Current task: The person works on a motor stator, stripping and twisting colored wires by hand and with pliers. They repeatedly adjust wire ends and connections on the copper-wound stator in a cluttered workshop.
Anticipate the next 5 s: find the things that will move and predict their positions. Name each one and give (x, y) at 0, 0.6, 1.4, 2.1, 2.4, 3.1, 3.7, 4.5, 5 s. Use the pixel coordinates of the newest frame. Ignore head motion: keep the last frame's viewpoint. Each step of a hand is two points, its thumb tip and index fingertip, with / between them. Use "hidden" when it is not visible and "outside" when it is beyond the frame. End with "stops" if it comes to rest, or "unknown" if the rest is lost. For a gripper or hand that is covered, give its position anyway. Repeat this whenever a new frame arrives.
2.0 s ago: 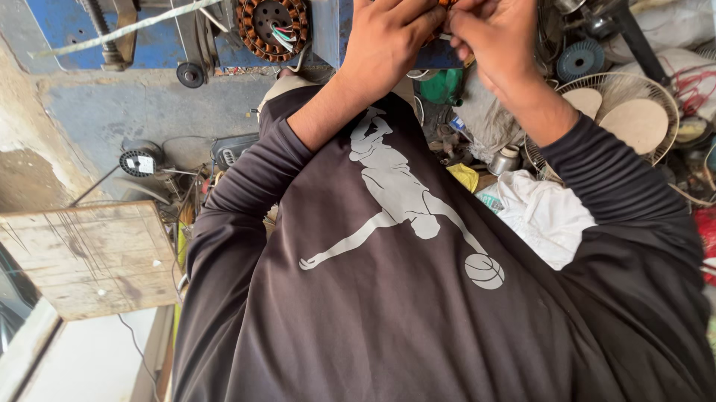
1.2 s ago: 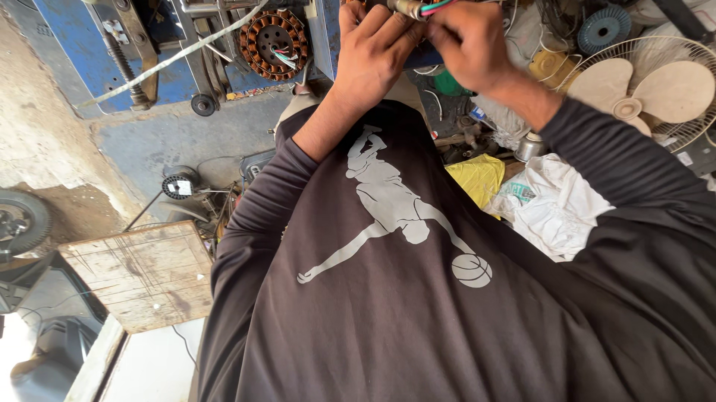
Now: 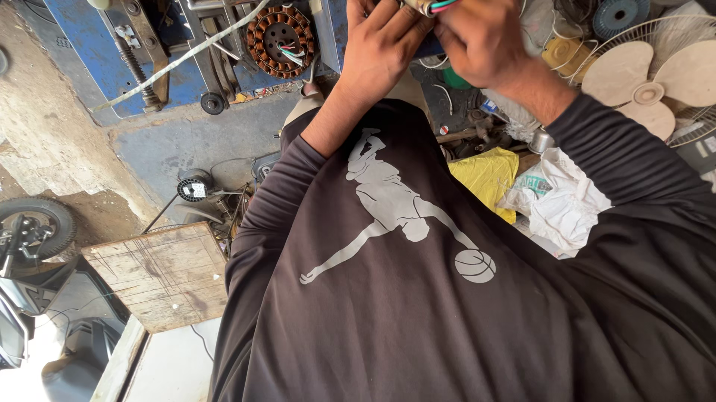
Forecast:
copper-wound stator with shaft and colored wires: (407, 11) (407, 10) (409, 9) (408, 8) (409, 6) outside outside outside outside
left hand: (415, 35)/(431, 7) (417, 32)/(432, 5) (422, 34)/(436, 6) (424, 27)/(440, 3) (424, 28)/(439, 5) (430, 22)/(447, 1) outside outside outside
right hand: (438, 27)/(443, 18) (440, 14)/(439, 16) (446, 23)/(445, 24) (443, 22)/(440, 29) (447, 22)/(455, 26) (448, 11)/(444, 27) (436, 1)/outside outside outside

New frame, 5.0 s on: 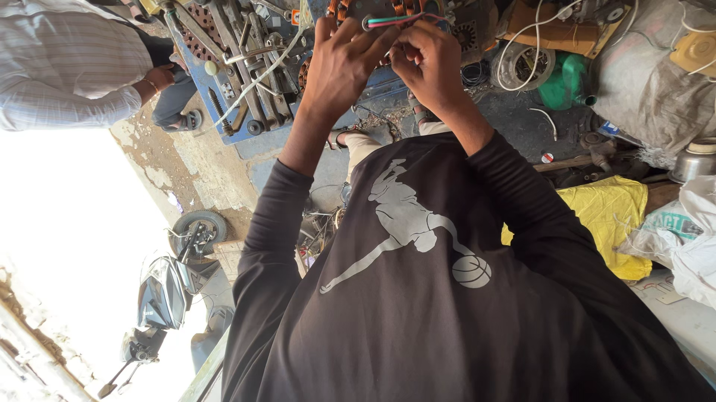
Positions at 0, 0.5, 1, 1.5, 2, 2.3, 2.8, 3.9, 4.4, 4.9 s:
copper-wound stator with shaft and colored wires: (367, 19) (366, 20) (367, 22) (368, 23) (372, 26) (371, 24) (370, 23) (396, 18) (397, 12) (400, 19)
left hand: (379, 51)/(396, 20) (384, 49)/(391, 37) (377, 50)/(389, 36) (377, 51)/(386, 42) (380, 62)/(391, 55) (386, 54)/(386, 46) (379, 64)/(386, 46) (400, 39)/(396, 31) (407, 39)/(401, 22) (409, 44)/(405, 29)
right hand: (394, 49)/(393, 46) (393, 50)/(396, 46) (393, 50)/(397, 51) (395, 48)/(399, 52) (397, 49)/(402, 51) (396, 53)/(399, 54) (397, 50)/(401, 53) (409, 39)/(411, 32) (411, 43)/(416, 33) (412, 45)/(419, 37)

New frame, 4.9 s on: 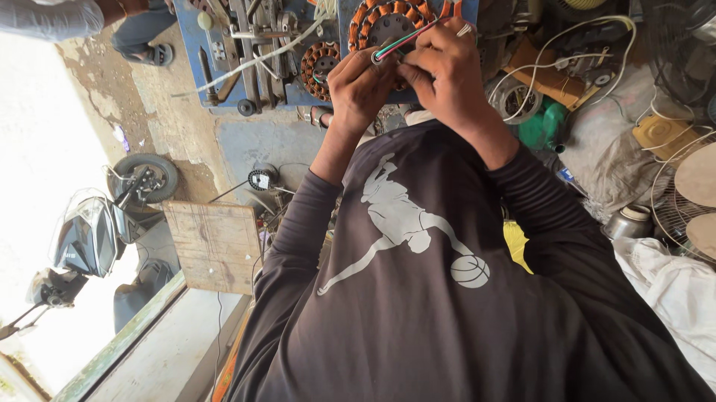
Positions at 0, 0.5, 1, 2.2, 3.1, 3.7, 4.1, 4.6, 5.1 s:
copper-wound stator with shaft and colored wires: (392, 37) (400, 37) (393, 44) (379, 51) (388, 56) (385, 59) (390, 57) (393, 59) (380, 59)
left hand: (394, 64)/(394, 49) (388, 69)/(389, 63) (399, 58)/(402, 37) (400, 51)/(389, 44) (404, 60)/(403, 48) (403, 72)/(399, 58) (417, 80)/(410, 71) (405, 81)/(402, 66) (400, 76)/(398, 68)
right hand: (397, 67)/(406, 62) (409, 69)/(417, 63) (446, 57)/(454, 56) (411, 41)/(428, 32) (405, 67)/(407, 57) (396, 81)/(397, 71) (407, 76)/(410, 76) (409, 75)/(413, 69) (402, 74)/(406, 72)

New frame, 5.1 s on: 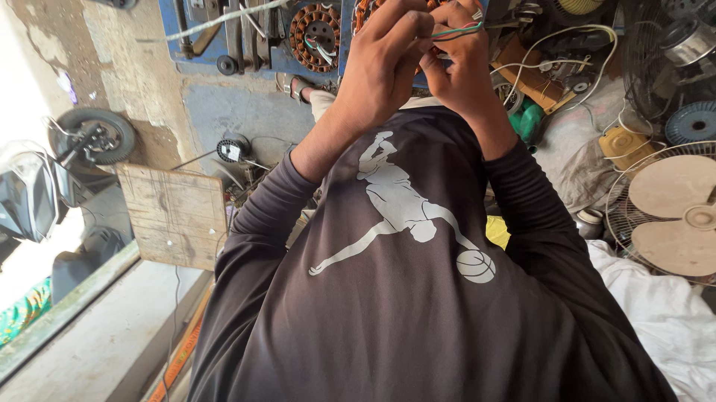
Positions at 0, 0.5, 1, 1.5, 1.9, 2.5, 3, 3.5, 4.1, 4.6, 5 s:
copper-wound stator with shaft and colored wires: (398, 25) (397, 26) (399, 31) (394, 30) (390, 28) (385, 28) (383, 27) (386, 26) (383, 27) stops
left hand: (421, 44)/(423, 34) (407, 56)/(413, 39) (396, 58)/(400, 40) (385, 47)/(392, 31) (381, 38)/(386, 23) (375, 36)/(381, 20) (375, 32)/(378, 17) (379, 33)/(382, 23) (377, 30)/(376, 23) stops
right hand: (415, 46)/(420, 44) (408, 61)/(417, 48) (407, 61)/(415, 55) (426, 49)/(423, 44) (416, 54)/(414, 45) (394, 41)/(400, 34) (413, 48)/(407, 35) (395, 40)/(401, 35) (414, 42)/(409, 35) stops

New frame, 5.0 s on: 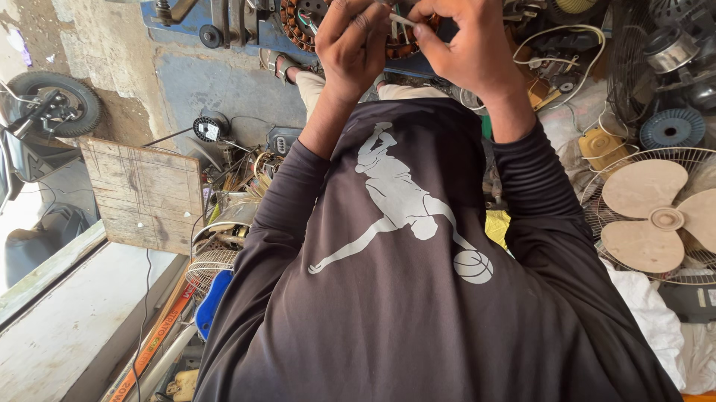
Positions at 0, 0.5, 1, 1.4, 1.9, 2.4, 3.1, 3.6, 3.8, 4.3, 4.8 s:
left hand: (379, 15)/(381, 5) (392, 38)/(394, 11) (406, 28)/(405, 16) (395, 31)/(404, 16) (388, 24)/(395, 12) (392, 31)/(396, 18) (403, 47)/(402, 37) (401, 55)/(402, 43) (393, 56)/(400, 41) (400, 42)/(407, 22) (416, 52)/(415, 30)
right hand: (423, 27)/(420, 28) (429, 24)/(421, 23) (429, 26)/(423, 22) (403, 35)/(411, 27) (410, 36)/(416, 29) (436, 22)/(433, 17) (439, 46)/(443, 44) (445, 56)/(449, 59) (472, 51)/(473, 52) (459, 46)/(462, 46) (441, 51)/(428, 30)

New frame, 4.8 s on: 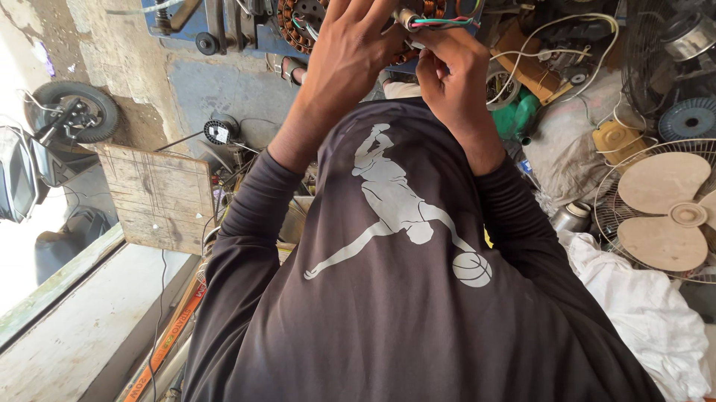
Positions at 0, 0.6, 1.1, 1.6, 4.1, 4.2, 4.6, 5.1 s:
left hand: (401, 49)/(399, 28) (400, 47)/(403, 40) (405, 29)/(411, 9) (397, 20)/(405, 2) unknown
right hand: (428, 48)/(412, 27) (422, 56)/(417, 51) (430, 36)/(433, 31) (421, 22)/(422, 21) (420, 17)/(418, 12) (415, 19)/(414, 12) (409, 15)/(412, 11) (411, 21)/(421, 28)

